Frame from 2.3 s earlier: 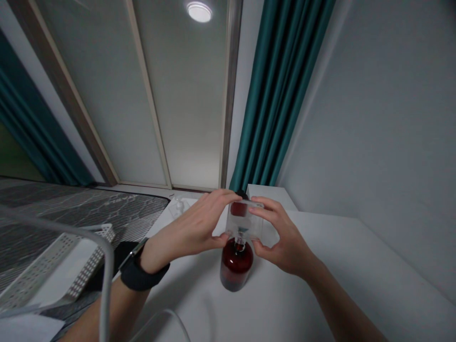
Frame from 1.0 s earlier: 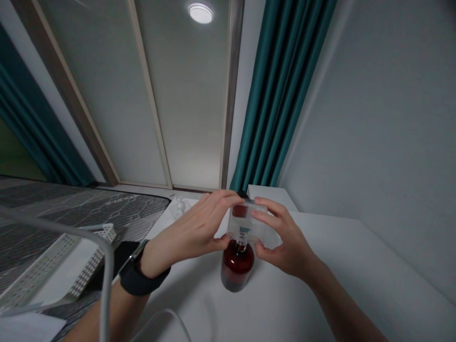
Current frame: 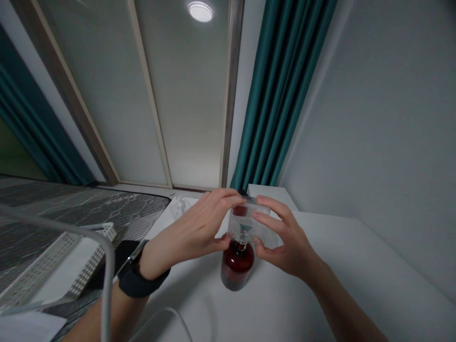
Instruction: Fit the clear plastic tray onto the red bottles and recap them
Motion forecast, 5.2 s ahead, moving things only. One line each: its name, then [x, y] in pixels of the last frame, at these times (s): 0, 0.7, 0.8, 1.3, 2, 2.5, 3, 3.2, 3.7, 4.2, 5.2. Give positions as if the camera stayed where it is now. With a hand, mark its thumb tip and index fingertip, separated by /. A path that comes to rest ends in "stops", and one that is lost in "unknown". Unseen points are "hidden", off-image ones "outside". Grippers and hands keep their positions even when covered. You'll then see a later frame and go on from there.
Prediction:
clear square plastic bottle: [248, 221] [249, 221] [249, 222] [249, 221] [249, 221] [249, 223] [247, 223] [245, 222] [247, 220] [244, 229] [244, 231]
left hand: [228, 230]/[246, 205] [228, 229]/[247, 207] [228, 230]/[247, 207] [228, 230]/[247, 207] [228, 230]/[248, 208] [228, 231]/[248, 209] [228, 233]/[247, 206] [230, 234]/[248, 202] [233, 235]/[243, 197] [227, 240]/[239, 209] [226, 241]/[239, 209]
right hand: [261, 233]/[252, 217] [262, 233]/[252, 218] [262, 233]/[252, 219] [263, 233]/[253, 221] [263, 233]/[252, 220] [262, 234]/[251, 221] [261, 237]/[251, 215] [258, 237]/[249, 211] [257, 237]/[259, 198] [258, 244]/[254, 212] [257, 245]/[254, 211]

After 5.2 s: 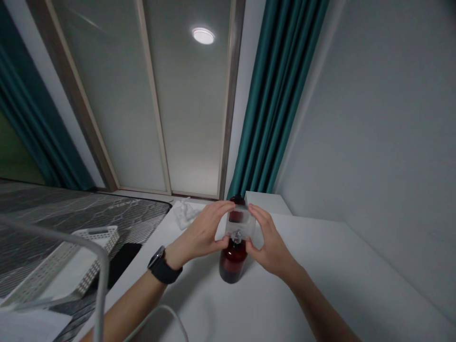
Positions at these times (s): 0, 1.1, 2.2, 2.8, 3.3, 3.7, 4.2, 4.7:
clear square plastic bottle: [240, 224] [216, 234] [219, 236] [217, 244] [220, 249] [225, 257] [233, 259] [236, 265]
dark red bottle: [233, 259] [237, 255] [246, 236] stops
white pump dispenser top: hidden [273, 232] [273, 232] [273, 232] [272, 233] [271, 234] [275, 236] [245, 249]
left hand: [226, 234]/[237, 207] [212, 234]/[211, 226] [211, 230]/[212, 222] [215, 248]/[215, 231] [215, 253]/[219, 234] [220, 259]/[225, 240] [226, 269]/[229, 243] [231, 277]/[235, 250]
right hand: [251, 237]/[248, 208] [235, 261]/[246, 228] [254, 238]/[261, 219] [272, 233]/[271, 223] [270, 232]/[268, 229] [277, 228]/[277, 229] [276, 237]/[281, 234] [245, 255]/[245, 249]

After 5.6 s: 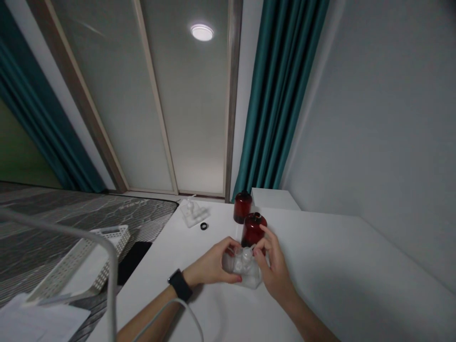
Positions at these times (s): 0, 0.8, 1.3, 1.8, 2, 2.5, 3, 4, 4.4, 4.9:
clear square plastic bottle: [245, 267] [247, 268] [246, 268] [244, 265] [244, 262] [243, 260] [242, 259] [200, 243] [183, 232] [187, 235]
white pump dispenser top: [247, 255] [248, 256] [248, 256] [247, 254] [250, 251] [247, 248] [247, 249] [196, 232] [181, 223] [180, 224]
left hand: [240, 282]/[241, 252] [240, 280]/[242, 253] [239, 281]/[241, 254] [239, 277]/[241, 251] [239, 275]/[242, 247] [241, 273]/[241, 244] [241, 274]/[243, 242] [195, 247]/[194, 228] [180, 237]/[175, 221] [208, 242]/[218, 240]
right hand: [255, 248]/[259, 226] [262, 241]/[252, 235] [259, 243]/[250, 234] [251, 258]/[247, 235] [249, 258]/[249, 232] [249, 255]/[254, 228] [247, 256]/[251, 227] [242, 268]/[231, 250] [240, 270]/[227, 253] [247, 260]/[236, 250]

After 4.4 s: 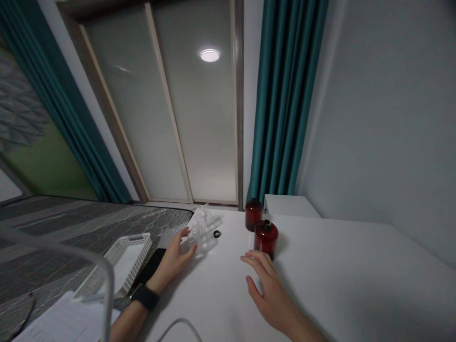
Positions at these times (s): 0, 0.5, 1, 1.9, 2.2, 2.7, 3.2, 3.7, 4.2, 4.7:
dark red bottle: [265, 239] [265, 239] [265, 239] [265, 239] [265, 239] [264, 241] [251, 249] [264, 265] stops
small black bottle cap: [217, 234] [217, 234] [229, 240] [259, 253] [290, 234] [281, 235] [269, 247] stops
left hand: [195, 243]/[190, 229] [221, 249]/[230, 248] [228, 236]/[229, 230] [258, 260]/[260, 252] [255, 256]/[254, 235] [257, 256]/[255, 229] [253, 254]/[246, 225] [262, 268]/[263, 242] [261, 267]/[264, 246] [260, 267]/[264, 246]
right hand: [252, 278]/[239, 260] [258, 268]/[247, 257] [263, 265]/[252, 258] [262, 257]/[258, 251] [290, 238]/[292, 229] [284, 237]/[286, 225] [274, 252]/[274, 244] [275, 247]/[269, 243] [270, 250]/[265, 244] [271, 252]/[270, 240]

